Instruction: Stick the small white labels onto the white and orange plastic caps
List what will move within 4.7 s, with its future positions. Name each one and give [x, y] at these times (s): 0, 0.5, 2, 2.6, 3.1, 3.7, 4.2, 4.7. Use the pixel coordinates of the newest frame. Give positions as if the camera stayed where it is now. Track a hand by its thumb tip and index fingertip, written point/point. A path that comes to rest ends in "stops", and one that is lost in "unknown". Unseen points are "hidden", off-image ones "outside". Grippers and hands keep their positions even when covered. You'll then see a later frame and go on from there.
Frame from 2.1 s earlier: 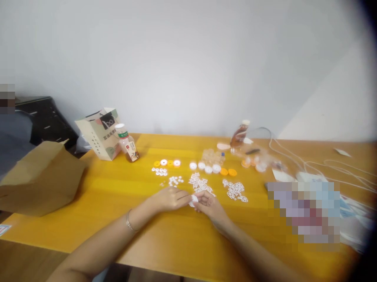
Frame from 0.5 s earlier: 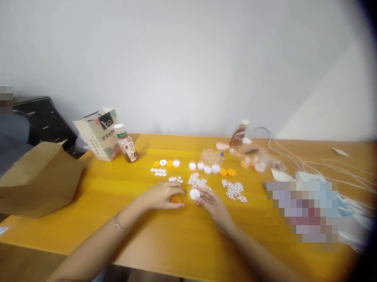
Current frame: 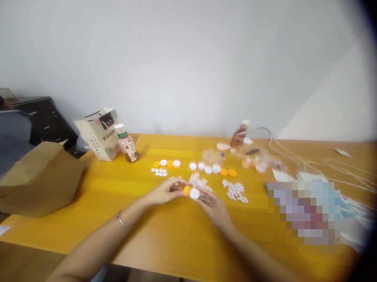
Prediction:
orange round plastic cap: [187, 190] [190, 192] [189, 204] [188, 210] [196, 214] stops
small white patterned label: hidden hidden hidden hidden [225, 182] [221, 179] [213, 179] [192, 183]
left hand: [185, 194]/[189, 186] [188, 198]/[194, 188] [188, 211]/[198, 200] [184, 212]/[195, 209] [191, 218]/[203, 213] [203, 199]/[205, 197] [203, 194]/[203, 195] [189, 183]/[190, 183]
right hand: [195, 199]/[195, 188] [195, 200]/[194, 189] [194, 206]/[196, 193] [226, 178]/[228, 177] [225, 181]/[225, 180] [220, 179]/[221, 179] [215, 182]/[216, 180] [195, 184]/[197, 182]

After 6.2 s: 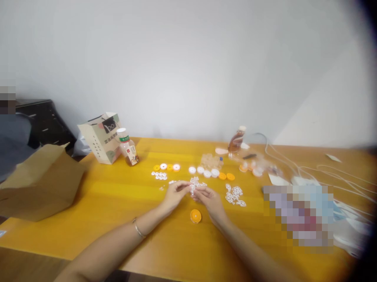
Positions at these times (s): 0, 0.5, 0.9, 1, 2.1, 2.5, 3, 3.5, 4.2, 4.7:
small white patterned label: [193, 189] [193, 189] [192, 186] [193, 187] [200, 186] [198, 185] [194, 187] stops
left hand: [192, 187]/[193, 185] [192, 187]/[193, 186] [193, 189]/[194, 184] [193, 189]/[196, 184] [197, 196]/[198, 197] [192, 188]/[193, 187] stops
right hand: [194, 191]/[195, 189] [194, 191]/[195, 190] [196, 190]/[195, 189] [197, 190]/[196, 189] [202, 186]/[202, 182] [201, 187]/[201, 181] [196, 192]/[197, 184] [196, 192]/[197, 184] [196, 191]/[197, 185] [196, 191]/[195, 189]

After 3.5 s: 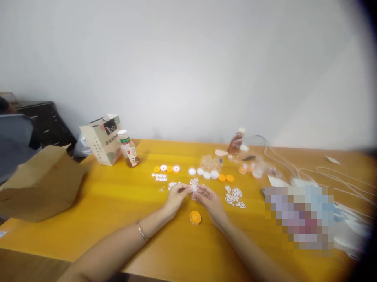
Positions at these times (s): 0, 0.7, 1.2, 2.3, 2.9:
small white patterned label: [194, 188] [194, 190] [194, 190] [195, 206] [196, 208]
left hand: [192, 189]/[193, 190] [193, 190]/[190, 189] [193, 189]/[193, 188] [196, 206]/[198, 205] [196, 212]/[200, 214]
right hand: [195, 193]/[196, 186] [196, 192]/[196, 187] [196, 192]/[195, 190] [196, 217]/[194, 210] [196, 217]/[196, 212]

